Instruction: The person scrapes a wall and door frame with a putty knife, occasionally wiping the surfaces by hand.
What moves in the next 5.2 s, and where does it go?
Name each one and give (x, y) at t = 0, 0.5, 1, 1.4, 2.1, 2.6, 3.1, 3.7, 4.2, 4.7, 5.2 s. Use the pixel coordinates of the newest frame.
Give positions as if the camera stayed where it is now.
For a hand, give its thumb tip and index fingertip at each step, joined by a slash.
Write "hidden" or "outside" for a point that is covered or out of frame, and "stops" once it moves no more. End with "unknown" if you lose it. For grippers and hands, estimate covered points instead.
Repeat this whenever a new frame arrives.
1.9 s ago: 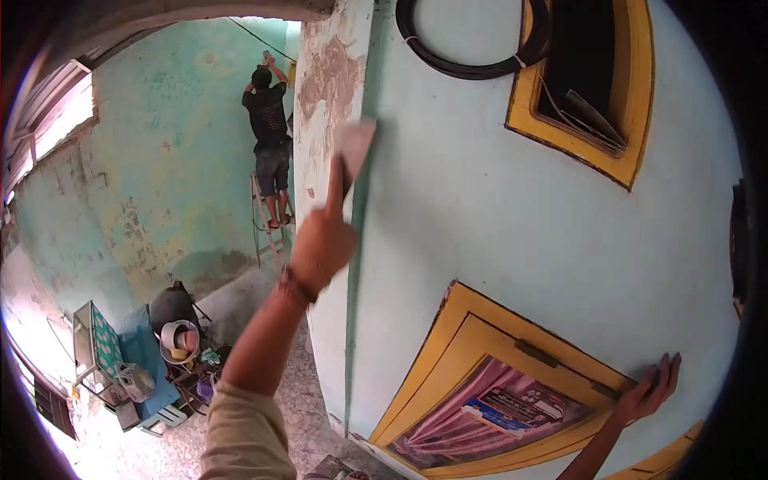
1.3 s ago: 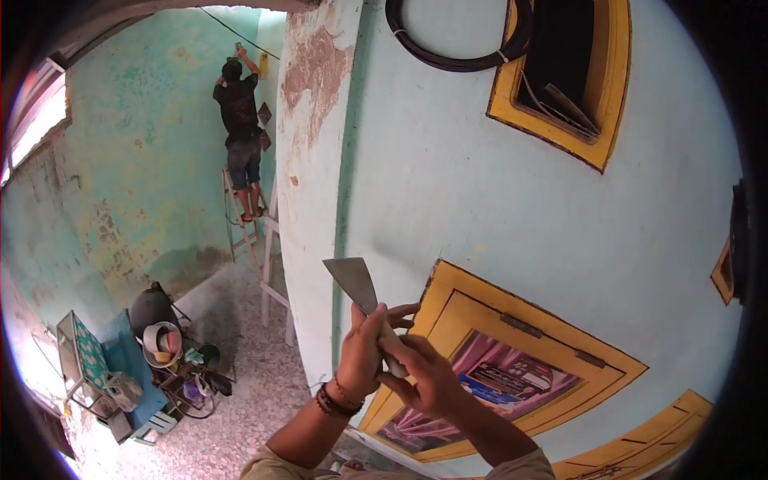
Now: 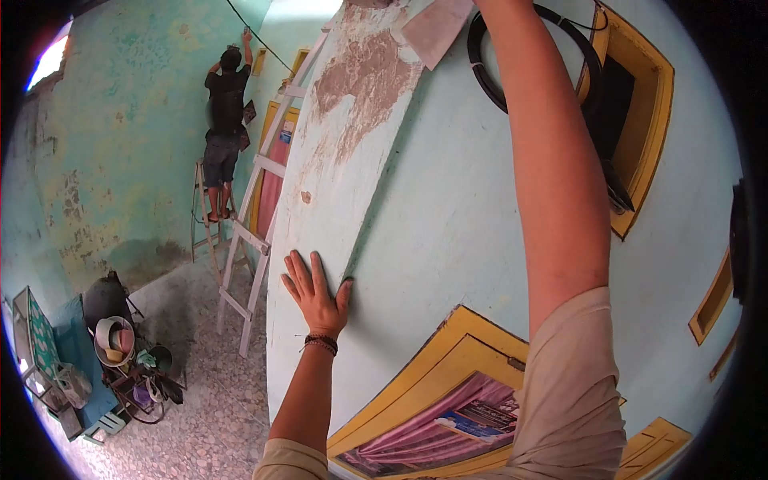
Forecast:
putty knife with wooden handle: hidden hidden (413, 35) (384, 55) (408, 23) (375, 27) (390, 14) (406, 173) (458, 394) hidden hidden

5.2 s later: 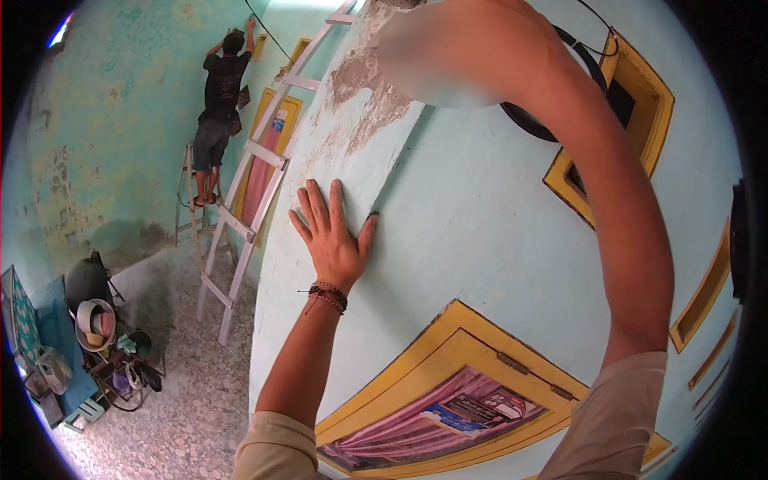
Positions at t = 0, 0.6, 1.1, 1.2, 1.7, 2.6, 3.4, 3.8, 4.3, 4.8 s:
putty knife with wooden handle: hidden (381, 29) (374, 62) (400, 25) (386, 50) (446, 76) (491, 19) (476, 24) (475, 33) (502, 23)
right hand: (436, 41)/(446, 36) (406, 54)/(413, 32) (419, 68)/(415, 44) (417, 64)/(414, 42) (410, 88)/(409, 66) (459, 98)/(469, 99) (485, 46)/(487, 78) (484, 48)/(482, 81) (499, 51)/(495, 82) (506, 58)/(501, 81)

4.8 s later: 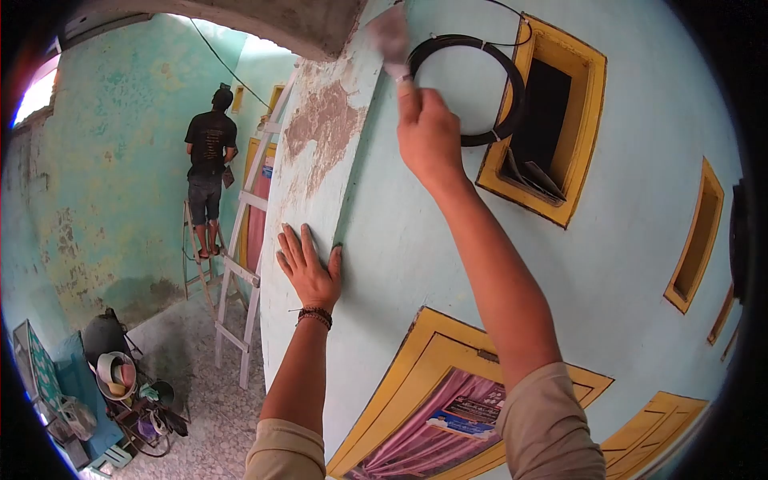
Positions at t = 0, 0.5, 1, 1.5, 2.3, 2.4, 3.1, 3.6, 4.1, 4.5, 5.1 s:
putty knife with wooden handle: (396, 58) (391, 75) (403, 51) (398, 69) outside outside outside outside outside (389, 8) (377, 33)
right hand: (402, 89)/(410, 108) (396, 103)/(405, 118) (393, 85)/(405, 99) (398, 96)/(409, 108) (372, 2)/(368, 22) outside/(374, 20) (368, 10)/(372, 26) (376, 6)/(367, 24) (371, 15)/(378, 28) (382, 31)/(384, 37) (375, 66)/(378, 64)

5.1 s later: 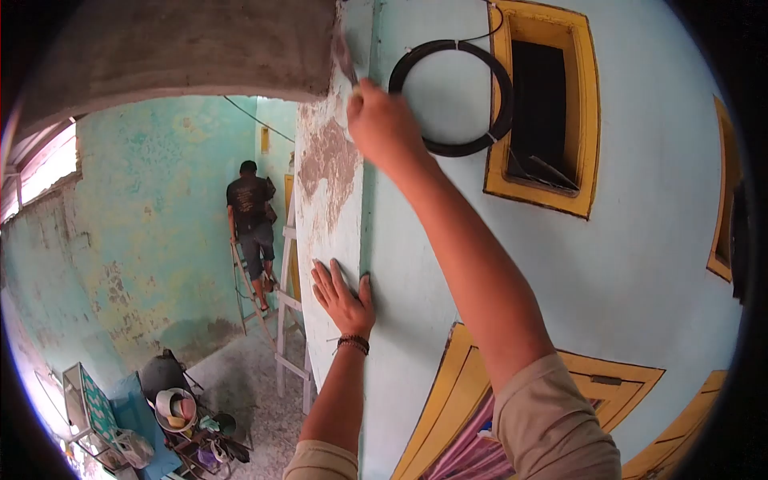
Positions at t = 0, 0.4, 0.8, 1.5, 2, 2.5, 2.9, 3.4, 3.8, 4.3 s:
putty knife with wooden handle: (347, 66) (357, 74) (440, 286) (473, 463) outside outside outside outside outside outside
left hand: (363, 278)/(330, 261) (364, 279)/(332, 261) (366, 275)/(334, 254) (323, 298)/(303, 285) (343, 262)/(318, 248) (361, 382)/(339, 369) (412, 252)/(386, 212) (443, 251)/(418, 208) (418, 244)/(396, 206) (381, 469)/(367, 464)
right hand: (354, 99)/(359, 94) (368, 100)/(376, 105) (465, 337)/(465, 326) (490, 478)/(490, 475) outside outside outside outside outside outside

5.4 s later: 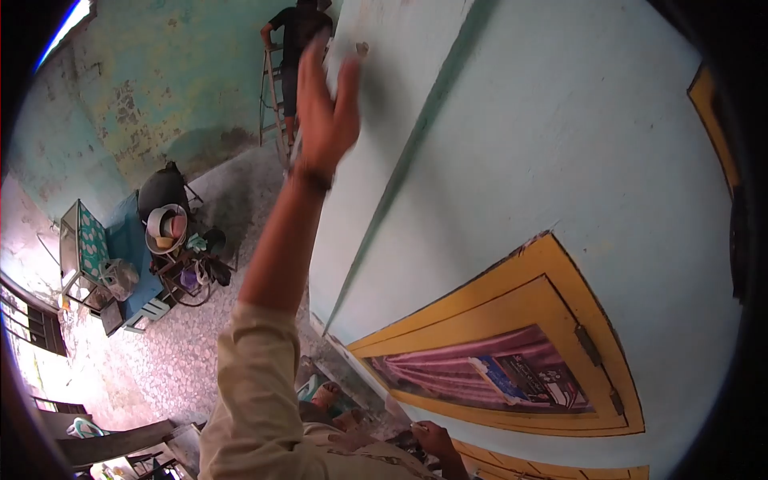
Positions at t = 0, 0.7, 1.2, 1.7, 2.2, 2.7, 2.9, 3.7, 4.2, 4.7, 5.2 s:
putty knife with wooden handle: (404, 420) (394, 423) (395, 421) (393, 403) (408, 417) (403, 421) (410, 416) (411, 422) stops
left hand: (347, 67)/(331, 47) (316, 175)/(316, 172) (480, 30)/outside (278, 180)/(358, 141) (353, 261)/(348, 242) (450, 86)/(374, 43) (452, 88)/(377, 55) (440, 91)/(343, 53) (445, 99)/(353, 50) (444, 100)/(364, 47) (428, 100)/(373, 57)
right hand: (413, 429)/(418, 425) (405, 436)/(407, 429) (405, 429)/(410, 424) (404, 419)/(408, 410) (414, 434)/(419, 428) stops

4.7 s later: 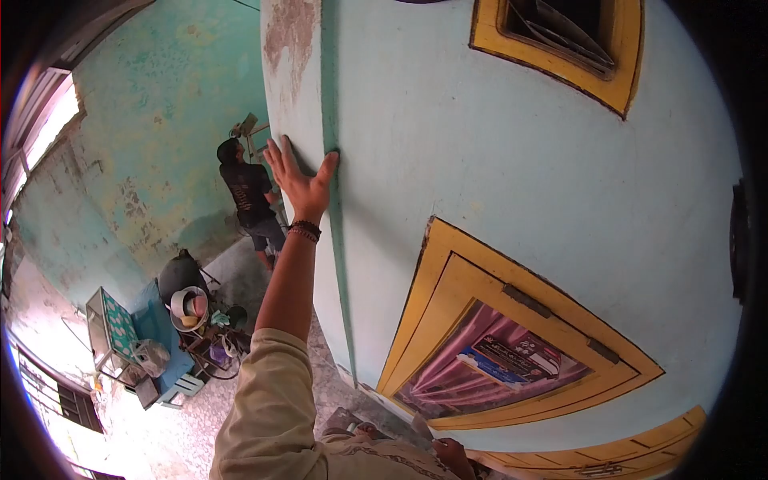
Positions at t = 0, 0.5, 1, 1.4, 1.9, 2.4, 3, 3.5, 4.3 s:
putty knife with wooden handle: (427, 436) (427, 436) (428, 428) (437, 430) (444, 438) (539, 411) (558, 302) (505, 265) (456, 246)
left hand: (338, 156)/(284, 138) (331, 159)/(290, 143) (326, 159)/(288, 149) (326, 158)/(295, 147) (568, 175)/(542, 98) (407, 282)/(390, 250) (525, 342)/(541, 291) (509, 288)/(488, 234) (454, 260)/(452, 217)
right hand: (433, 443)/(436, 444) (434, 442)/(437, 440) (434, 440)/(438, 437) (443, 442)/(445, 442) (451, 451)/(450, 451) (543, 446)/(539, 440) (571, 349)/(587, 327) (520, 317)/(529, 287) (462, 288)/(465, 256)

